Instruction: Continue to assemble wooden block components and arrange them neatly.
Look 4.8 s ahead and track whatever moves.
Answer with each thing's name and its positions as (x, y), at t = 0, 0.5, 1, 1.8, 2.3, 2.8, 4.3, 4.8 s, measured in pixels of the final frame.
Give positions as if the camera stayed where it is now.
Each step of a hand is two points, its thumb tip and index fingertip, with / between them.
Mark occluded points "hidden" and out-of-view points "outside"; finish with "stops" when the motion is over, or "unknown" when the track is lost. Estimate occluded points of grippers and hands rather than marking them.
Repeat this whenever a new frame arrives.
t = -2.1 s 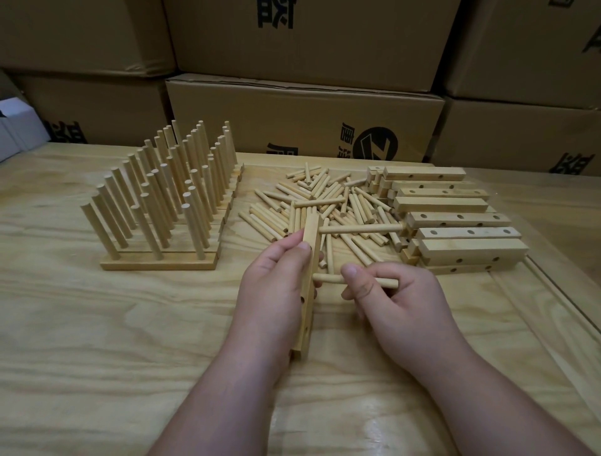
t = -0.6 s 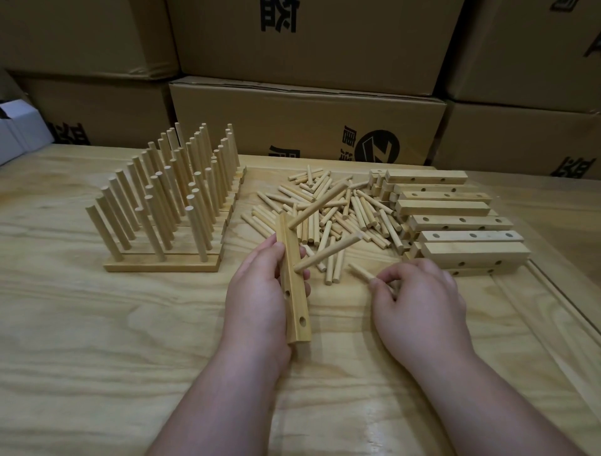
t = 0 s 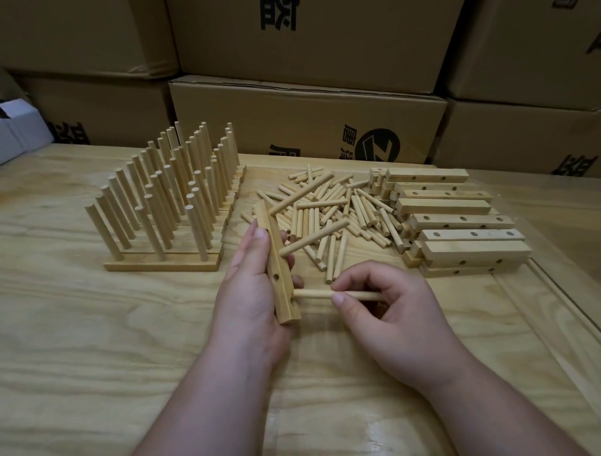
wooden base bar with holes: (277, 263) (281, 263) (288, 268) (296, 248) (317, 222) hidden (158, 278) (158, 278)
round wooden dowel: (315, 237) (324, 249) (332, 259) (318, 207) (361, 190) hidden (149, 245) (149, 245)
round wooden dowel: (338, 295) (336, 303) (336, 311) (363, 231) (401, 224) hidden (197, 245) (197, 245)
left hand: (263, 226)/(271, 221) (277, 230)/(271, 217) (287, 233)/(286, 224) (278, 231)/(286, 220) (290, 239)/(327, 248) unknown
right hand: (332, 299)/(332, 295) (325, 314)/(326, 311) (321, 310)/(320, 309) (349, 269)/(348, 253) (357, 261)/(360, 255) unknown

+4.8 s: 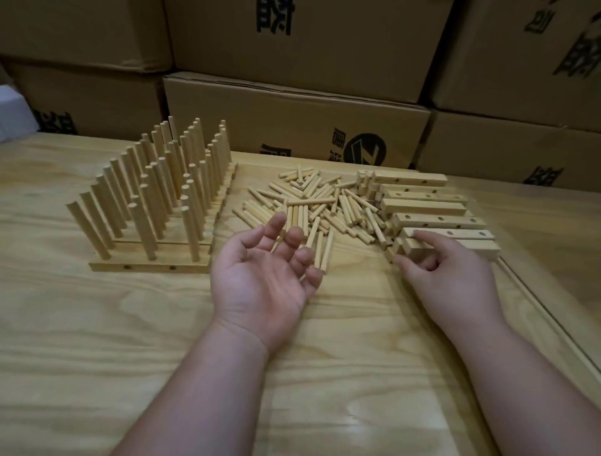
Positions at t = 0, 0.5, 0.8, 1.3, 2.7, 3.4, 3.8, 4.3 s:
wooden base bar with holes: (455, 248) (429, 216) (345, 227) (276, 224) (298, 262) (315, 277) (319, 280) (322, 290)
round wooden dowel: hidden hidden hidden hidden (372, 266) (378, 251) (371, 256) (375, 256)
left hand: (272, 231)/(289, 220) (277, 235)/(295, 224) (311, 232)/(349, 243) (276, 218)/(300, 227) (291, 229)/(312, 232) (322, 240)/(319, 219) (328, 242)/(331, 221) (337, 252)/(344, 234)
right hand: (397, 256)/(409, 230) (434, 219)/(436, 198) (362, 255)/(360, 228) (319, 295)/(313, 247) (363, 264)/(365, 258) (367, 252)/(366, 240) (359, 257)/(358, 244) (368, 256)/(366, 257)

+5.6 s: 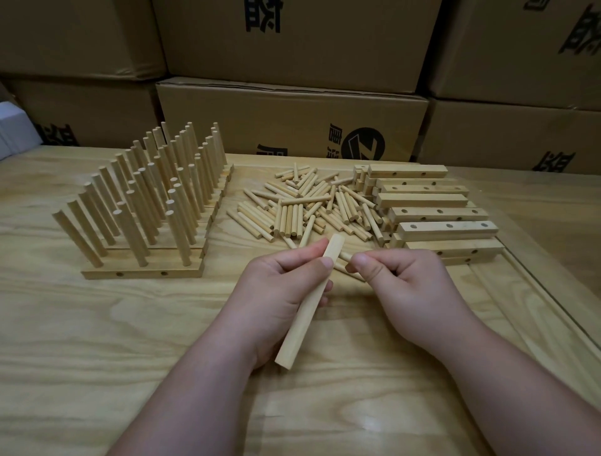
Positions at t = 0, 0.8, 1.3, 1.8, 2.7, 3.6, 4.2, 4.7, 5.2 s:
wooden base bar with holes: (311, 301) (290, 270) (285, 268) (286, 268) (289, 260) (328, 222) (310, 243) (315, 241) (285, 230)
round wooden dowel: (357, 262) (324, 202) (327, 210) (330, 212) (339, 207) (392, 186) (359, 200) (354, 216) (321, 178)
round wooden dowel: (346, 271) (334, 275) (328, 262) (333, 265) (333, 260) (366, 233) (352, 243) (356, 240) (329, 217)
round wooden dowel: hidden hidden hidden hidden hidden (335, 255) (348, 255) (360, 254) (379, 242)
left hand: (334, 260)/(336, 240) (282, 234)/(290, 215) (282, 230)/(285, 213) (285, 228)/(292, 229) (272, 224)/(289, 216) (318, 273)/(303, 247) (298, 248)/(291, 232) (285, 224)/(315, 242) (279, 226)/(301, 237)
right hand: (353, 258)/(345, 266) (344, 275)/(344, 273) (341, 271)/(334, 265) (336, 272)/(332, 264) (343, 259)/(330, 252) (375, 237)/(369, 226) (362, 244)/(352, 237) (369, 241)/(355, 241) (362, 249)/(366, 213)

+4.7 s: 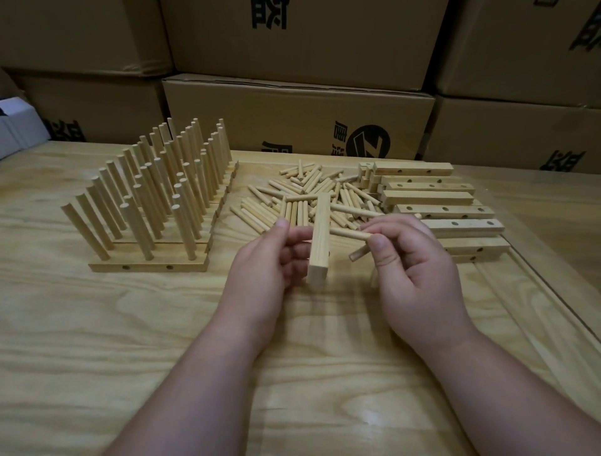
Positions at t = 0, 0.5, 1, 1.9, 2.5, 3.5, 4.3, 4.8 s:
wooden base bar with holes: (320, 237) (290, 225) (290, 228) (296, 233) (287, 230) (306, 227) (312, 221) (313, 218)
round wooden dowel: (359, 212) (327, 174) (305, 158) (331, 178) (316, 172) (354, 201) (368, 194) (372, 192)
round wooden dowel: (361, 236) (335, 213) (321, 196) (340, 216) (327, 208) (348, 242) (356, 246) (357, 245)
round wooden dowel: (364, 251) (384, 238) (370, 237) (350, 262) (344, 267) (334, 286) (325, 291) (324, 290)
left hand: (290, 220)/(320, 237) (284, 222)/(306, 232) (283, 222)/(308, 222) (289, 220)/(315, 233) (278, 217)/(304, 224) (297, 223)/(317, 252) (300, 229)/(311, 264) (302, 224)/(318, 256)
right hand: (374, 237)/(360, 237) (367, 246)/(371, 209) (359, 243)/(355, 223) (345, 262)/(346, 260) (334, 272)/(326, 259) (322, 288)/(313, 287) (321, 290)/(335, 316) (315, 288)/(312, 306)

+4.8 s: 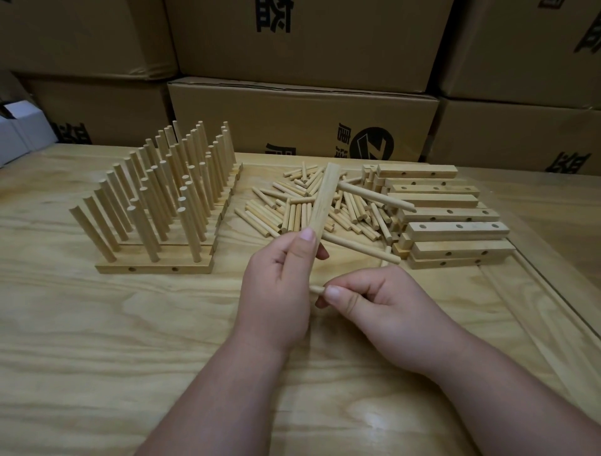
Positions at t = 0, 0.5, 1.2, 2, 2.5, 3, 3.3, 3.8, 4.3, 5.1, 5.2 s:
wooden base bar with holes: (318, 221) (303, 233) (344, 274) hidden hidden hidden hidden (147, 281) stops
round wooden dowel: (377, 196) (337, 174) (405, 197) hidden hidden hidden hidden (183, 248) stops
round wooden dowel: (362, 248) (344, 214) (366, 224) hidden hidden hidden hidden (132, 247) stops
round wooden dowel: (329, 292) (356, 259) (322, 252) hidden hidden hidden hidden (84, 246) stops
left hand: (307, 227)/(322, 259) (297, 223)/(299, 201) (336, 258)/(362, 258) unknown
right hand: (320, 291)/(317, 309) (429, 228)/(369, 255) (392, 224)/(383, 207) unknown

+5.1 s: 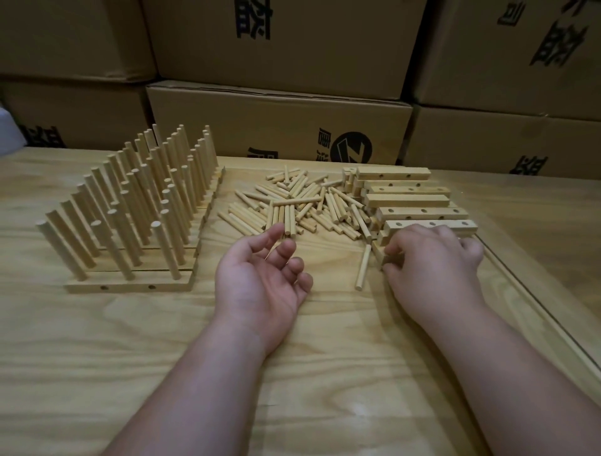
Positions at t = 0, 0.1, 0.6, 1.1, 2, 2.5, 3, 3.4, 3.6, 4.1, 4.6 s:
wooden base bar with holes: (432, 248) (431, 249) (359, 244) (294, 253) (285, 260) (289, 271) (297, 280) (300, 288) (300, 289) (296, 278) (285, 273)
round wooden dowel: (363, 267) (363, 267) (363, 267) (363, 267) (340, 264) (343, 236) (343, 234) (349, 241) (349, 243) (343, 222) (315, 207)
left hand: (276, 239)/(289, 226) (276, 239)/(289, 226) (312, 238)/(327, 212) (292, 230)/(309, 236) (282, 226)/(293, 233) (270, 220)/(301, 220) (302, 224)/(311, 234) (318, 232)/(320, 241) (318, 235)/(320, 243) (302, 233)/(315, 242) (284, 228)/(303, 229)
right hand: (387, 261)/(386, 257) (389, 262)/(387, 260) (355, 221)/(372, 209) (408, 226)/(393, 252) (346, 265)/(347, 268) (350, 244)/(346, 231) (354, 240)/(346, 229) (345, 247)/(342, 234) (344, 248)/(341, 236) (380, 224)/(381, 198) (341, 271)/(344, 247)

